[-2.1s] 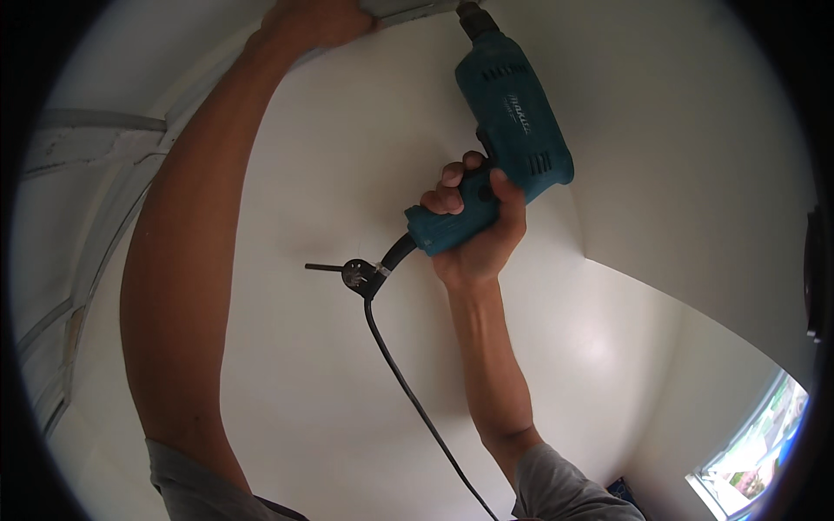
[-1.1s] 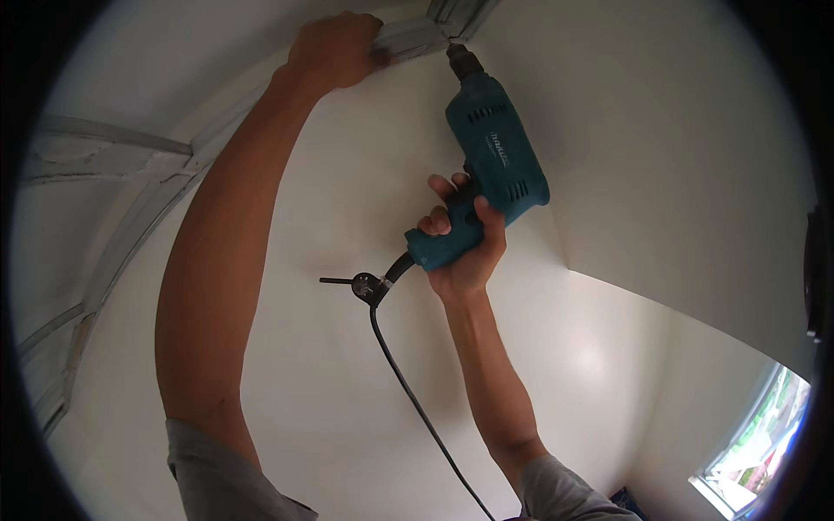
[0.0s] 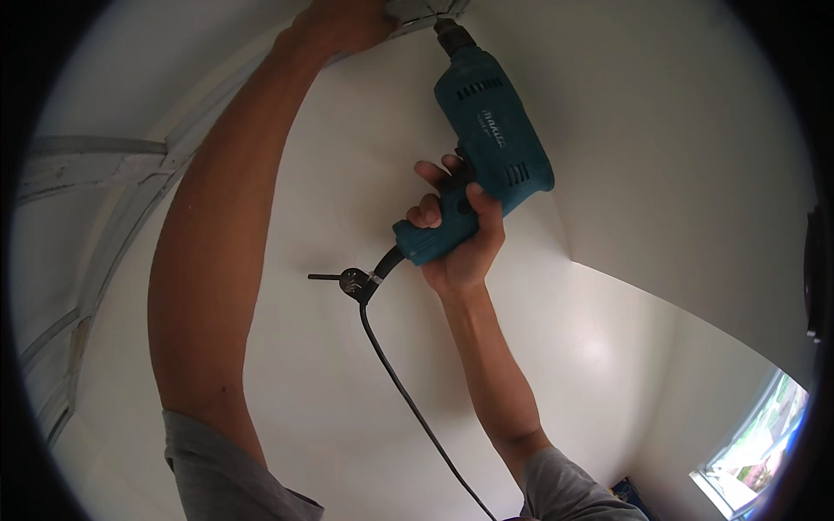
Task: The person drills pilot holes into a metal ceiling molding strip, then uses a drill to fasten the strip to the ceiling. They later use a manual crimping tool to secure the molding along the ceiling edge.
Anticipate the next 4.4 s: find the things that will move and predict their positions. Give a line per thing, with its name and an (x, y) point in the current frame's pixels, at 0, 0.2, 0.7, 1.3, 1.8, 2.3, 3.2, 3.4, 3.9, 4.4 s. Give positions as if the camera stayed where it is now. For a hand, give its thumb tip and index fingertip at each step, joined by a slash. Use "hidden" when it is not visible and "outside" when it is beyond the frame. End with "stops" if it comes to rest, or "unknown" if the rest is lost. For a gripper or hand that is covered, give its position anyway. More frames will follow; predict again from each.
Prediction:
teal corded drill: (489, 137) (490, 135) (483, 138) (483, 140) (482, 140) (480, 137) (475, 151) (462, 173) (461, 188) (455, 200)
short grey metal molding strip: (401, 12) (403, 11) hidden hidden hidden hidden (408, 26) (388, 11) outside outside
left hand: (390, 23)/outside (387, 20)/outside (383, 26)/outside (390, 28)/(409, 3) (391, 32)/(391, 6) (398, 36)/(373, 23) (393, 37)/(371, 27) (380, 24)/(362, 14) outside outside
right hand: (475, 186)/(449, 159) (475, 186)/(450, 160) (474, 184)/(449, 162) (471, 183)/(451, 174) (468, 183)/(450, 175) (469, 182)/(449, 174) (463, 195)/(439, 168) (449, 215)/(427, 191) (432, 231)/(434, 219) (426, 242)/(433, 232)

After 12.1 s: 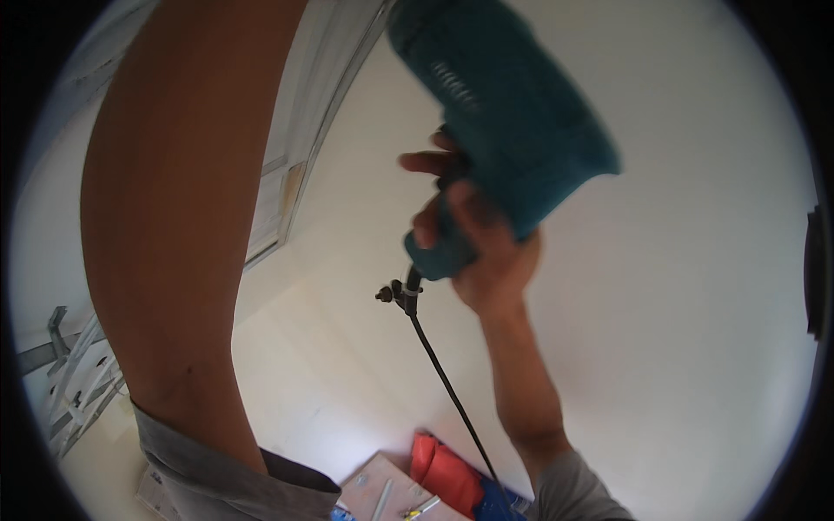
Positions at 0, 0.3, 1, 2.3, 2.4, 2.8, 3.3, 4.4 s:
teal corded drill: (502, 130) (510, 205) (624, 500) outside outside outside outside outside
short grey metal molding strip: hidden hidden hidden (391, 469) (410, 474) (431, 478) (443, 451) (421, 472)
right hand: (463, 207)/(458, 151) (457, 303)/(458, 240) outside outside outside outside outside outside

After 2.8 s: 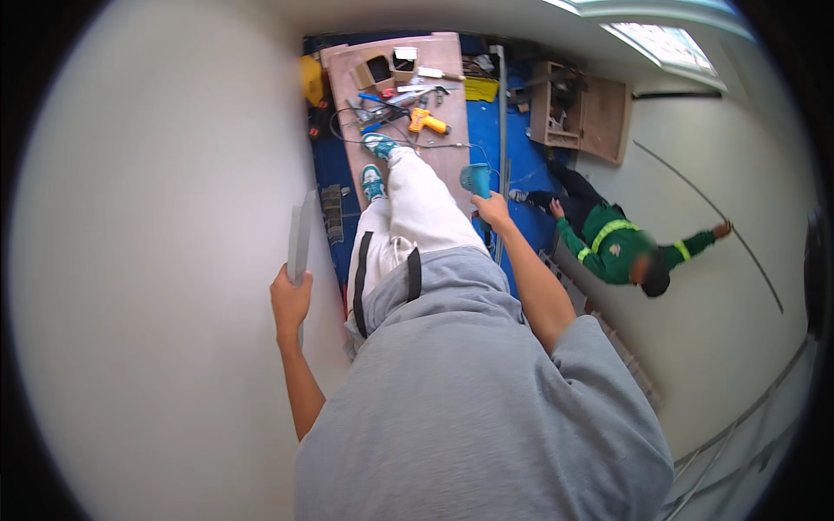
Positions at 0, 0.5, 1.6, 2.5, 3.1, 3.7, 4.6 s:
teal corded drill: (477, 180) (455, 259) (456, 223) (441, 186) (436, 180) stops
short grey metal molding strip: (300, 254) (286, 271) (314, 267) (365, 185) (363, 166) (378, 179) (382, 175)
left hand: (307, 272)/(300, 269) (289, 279)/(284, 278) (324, 281)/(319, 275) (363, 198)/(359, 195) (360, 175)/(357, 166) (376, 188)/(374, 182) (379, 185)/(376, 179)
right hand: (472, 199)/(475, 201) (448, 274)/(452, 274) (454, 235)/(458, 234) (442, 189)/(442, 190) (390, 210)/(390, 210) (391, 202)/(391, 203) (386, 197)/(385, 199)

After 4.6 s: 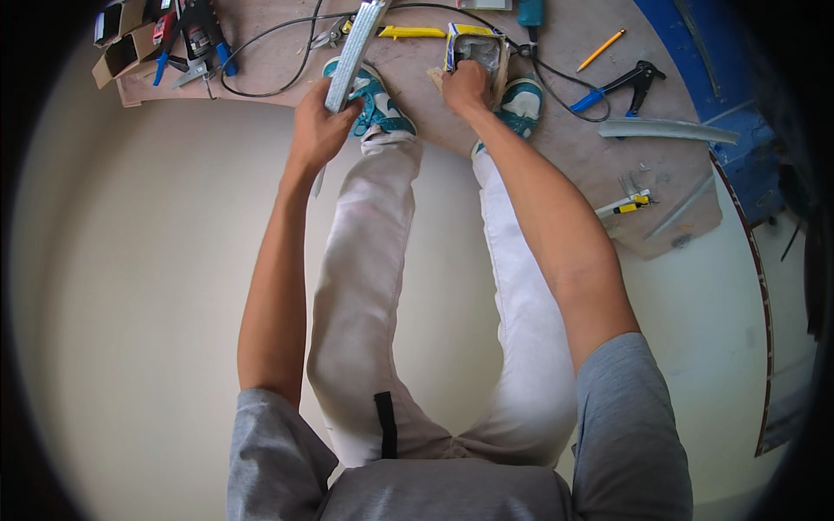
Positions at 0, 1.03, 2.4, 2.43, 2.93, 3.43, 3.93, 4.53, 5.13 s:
short grey metal molding strip: (345, 76) (301, 189) (245, 16) (242, 18) (121, 260) outside outside outside outside
black hand riveter with blue grips: (194, 31) (194, 31) (207, 31) (204, 34) (101, 262) hidden hidden outside outside
small silver blind rivet: hidden (493, 487) outside stops
left hand: (358, 102)/(345, 94) (319, 187)/(310, 188) (219, 18)/(232, 21) (213, 24)/(229, 22) (118, 245)/(132, 213) unknown

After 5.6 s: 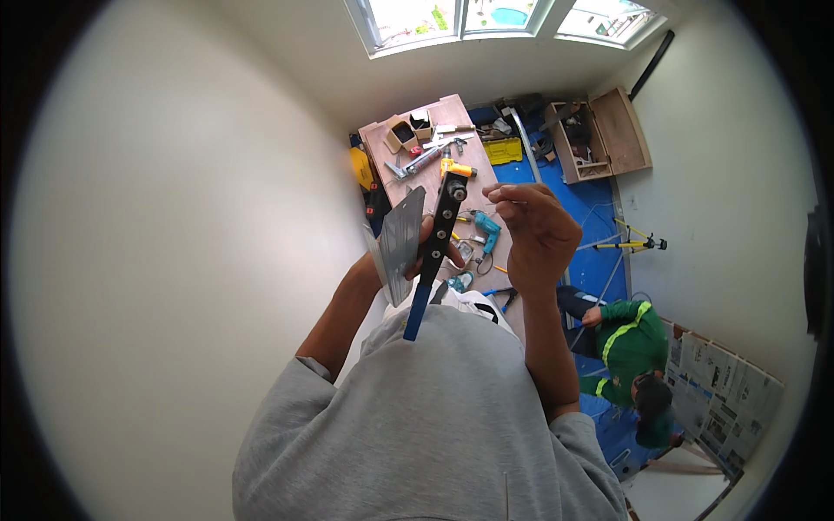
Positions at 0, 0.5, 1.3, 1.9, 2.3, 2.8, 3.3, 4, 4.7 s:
short grey metal molding strip: (397, 245) (415, 273) (397, 281) (390, 186) (373, 173) (256, 186) (226, 214) hidden hidden
black hand riveter with blue grips: (437, 247) (444, 274) (434, 282) (418, 199) (373, 180) (303, 116) (299, 108) (228, 103) (191, 81)
small silver blind rivet: (485, 193) (479, 215) (474, 228) (474, 159) (442, 119) hidden hidden (207, 65) (176, 54)
left hand: (426, 211)/(443, 236) (433, 229)/(451, 262) (438, 248)/(450, 266) (423, 150)/(442, 179) (388, 139)/(403, 163) (254, 168)/(273, 179) (228, 210)/(250, 203) unknown
right hand: (494, 206)/(497, 190) (486, 217)/(488, 202) (474, 252)/(506, 200) (430, 182)/(416, 180) (423, 140)/(391, 145) (316, 77)/(312, 91) (287, 112)/(286, 117) (228, 82)/(218, 98) (195, 53)/(183, 71)

